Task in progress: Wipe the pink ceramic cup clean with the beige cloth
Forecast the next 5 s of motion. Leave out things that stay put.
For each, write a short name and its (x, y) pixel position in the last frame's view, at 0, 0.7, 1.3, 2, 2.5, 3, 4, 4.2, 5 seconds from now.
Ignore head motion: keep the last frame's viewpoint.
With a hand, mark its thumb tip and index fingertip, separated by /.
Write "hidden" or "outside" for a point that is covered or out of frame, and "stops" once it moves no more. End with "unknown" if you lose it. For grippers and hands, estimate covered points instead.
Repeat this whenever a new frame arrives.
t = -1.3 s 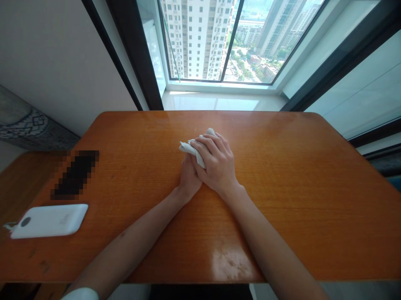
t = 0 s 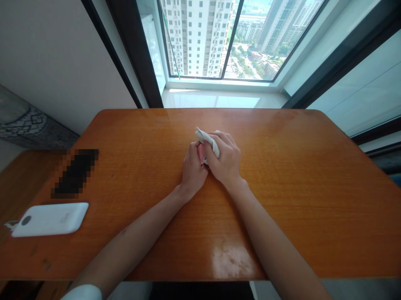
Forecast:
pink ceramic cup: (202, 153) (212, 153) (210, 153) (210, 152) (207, 152) (213, 152) (213, 151) (212, 151) (206, 151)
beige cloth: (209, 142) (226, 139) (217, 141) (219, 141) (214, 137) (227, 142) (226, 140) (226, 140) (213, 136)
right hand: (205, 143)/(200, 140) (223, 137)/(219, 144) (214, 139)/(211, 144) (216, 142)/(210, 140) (213, 136)/(209, 142) (231, 134)/(225, 141) (229, 133)/(226, 143) (231, 133)/(227, 143) (212, 136)/(206, 139)

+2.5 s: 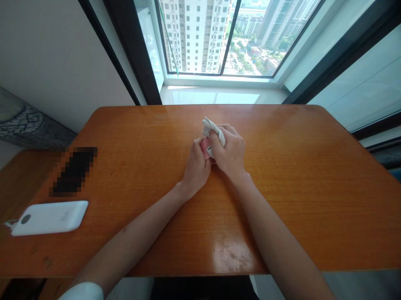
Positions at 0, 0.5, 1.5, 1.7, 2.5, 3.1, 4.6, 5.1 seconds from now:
beige cloth: (213, 133) (226, 138) (226, 136) (226, 136) (213, 132) (227, 135) (227, 140) (196, 140)
left hand: (209, 154)/(207, 142) (204, 155)/(203, 142) (204, 154)/(203, 142) (202, 155)/(202, 142) (206, 153)/(204, 142) (202, 155)/(201, 141) (201, 155)/(200, 141) unknown
right hand: (212, 132)/(209, 138) (231, 130)/(224, 138) (229, 129)/(225, 140) (231, 129)/(226, 139) (211, 132)/(206, 135) (235, 127)/(226, 136) (227, 130)/(222, 135) (194, 145)/(189, 134)

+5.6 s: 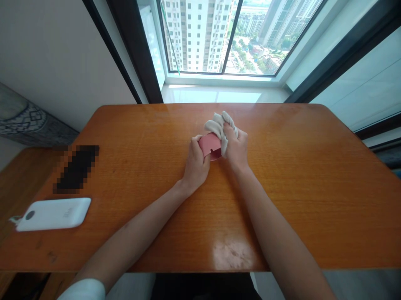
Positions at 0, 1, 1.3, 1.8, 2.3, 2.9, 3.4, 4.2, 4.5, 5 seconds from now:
pink ceramic cup: (211, 146) (217, 149) (207, 155) (211, 151) (214, 147) (216, 146) (216, 146) (216, 146) (214, 147) (210, 149)
beige cloth: (221, 129) (230, 130) (211, 136) (210, 134) (224, 129) (242, 128) (206, 131) (237, 132) (202, 135) (210, 129)
left hand: (205, 153)/(204, 139) (216, 157)/(212, 142) (217, 157)/(208, 145) (215, 152)/(210, 140) (212, 155)/(205, 131) (209, 155)/(204, 134) (213, 153)/(209, 140) (209, 153)/(205, 143) (213, 151)/(207, 142) (211, 154)/(208, 141)
right hand: (224, 123)/(222, 137) (235, 125)/(229, 135) (213, 134)/(214, 143) (208, 134)/(212, 141) (225, 124)/(220, 129) (246, 119)/(238, 125) (207, 130)/(209, 140) (243, 121)/(235, 132) (208, 137)/(204, 129) (212, 125)/(214, 140)

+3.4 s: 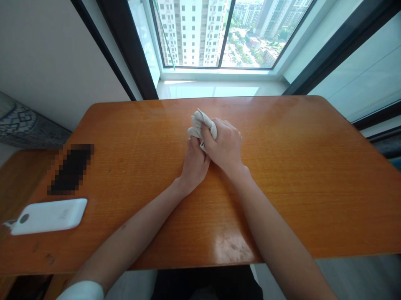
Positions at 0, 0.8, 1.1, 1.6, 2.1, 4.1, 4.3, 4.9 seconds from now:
beige cloth: (202, 126) (234, 126) (198, 130) (206, 124) (228, 125) (192, 130) (196, 127) (225, 128)
right hand: (204, 125)/(206, 135) (239, 114)/(232, 126) (204, 132)/(200, 124) (208, 120)/(211, 135) (227, 123)/(227, 132) (198, 132)/(194, 125) (197, 131)/(197, 134) (225, 120)/(224, 129)

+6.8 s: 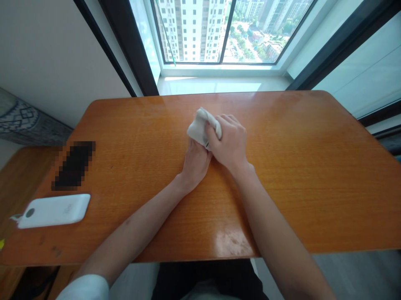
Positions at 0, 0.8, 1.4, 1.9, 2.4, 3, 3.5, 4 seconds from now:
pink ceramic cup: hidden (214, 138) hidden hidden (215, 138) (215, 139) (214, 139) (210, 145)
beige cloth: (203, 127) (227, 126) (200, 130) (214, 125) (228, 124) (204, 130) (227, 122) (213, 122)
left hand: (213, 145)/(209, 136) (209, 145)/(207, 134) (216, 146)/(215, 138) (216, 145)/(208, 131) (211, 145)/(208, 133) (217, 144)/(215, 129) (211, 146)/(208, 133) (213, 144)/(209, 133)
right hand: (208, 123)/(210, 135) (235, 112)/(229, 128) (202, 129)/(206, 139) (221, 115)/(226, 136) (238, 110)/(232, 126) (206, 125)/(215, 138) (238, 111)/(232, 131) (218, 116)/(221, 132)

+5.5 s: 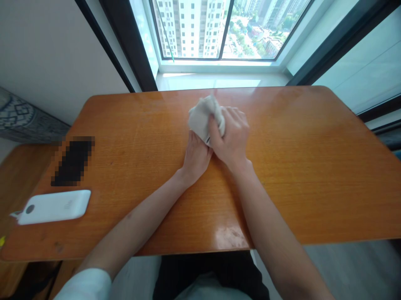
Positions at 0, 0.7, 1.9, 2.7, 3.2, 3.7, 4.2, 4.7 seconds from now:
beige cloth: (205, 119) (216, 116) (200, 123) (224, 116) (199, 122) (230, 120) (214, 118) (209, 120)
left hand: (214, 139)/(209, 126) (212, 140)/(208, 130) (215, 141)/(215, 135) (211, 143)/(205, 131) (217, 137)/(211, 127) (210, 145)/(209, 131) (211, 141)/(206, 132) (215, 139)/(208, 128)
right hand: (214, 115)/(213, 124) (228, 107)/(227, 129) (197, 123)/(208, 128) (229, 106)/(225, 121) (202, 123)/(204, 129) (235, 108)/(232, 123) (218, 117)/(218, 126) (211, 115)/(215, 128)

